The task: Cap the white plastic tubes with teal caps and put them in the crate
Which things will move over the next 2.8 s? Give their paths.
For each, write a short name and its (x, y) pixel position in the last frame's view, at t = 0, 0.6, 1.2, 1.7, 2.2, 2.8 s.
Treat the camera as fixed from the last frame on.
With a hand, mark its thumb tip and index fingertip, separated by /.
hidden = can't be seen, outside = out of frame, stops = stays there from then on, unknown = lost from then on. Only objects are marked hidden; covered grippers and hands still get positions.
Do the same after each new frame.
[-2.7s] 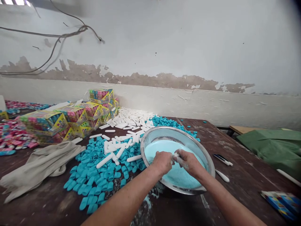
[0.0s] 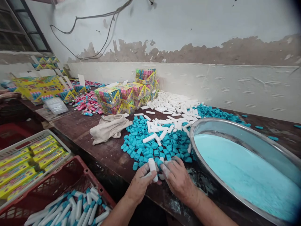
white plastic tube: (153, 169) (152, 173) (139, 171) (164, 193) (176, 195) (150, 185)
teal cap: hidden hidden hidden (173, 188) (184, 194) (156, 177)
left hand: (157, 171)/(160, 168) (156, 178)/(159, 175) (144, 175)/(146, 177) (170, 201)/(164, 204) (172, 197)/(171, 196) (158, 186)/(154, 188)
right hand: (165, 172)/(159, 166) (161, 168)/(158, 171) (149, 150)/(148, 151) (173, 188)/(175, 189) (186, 198)/(188, 195) (178, 177)/(172, 177)

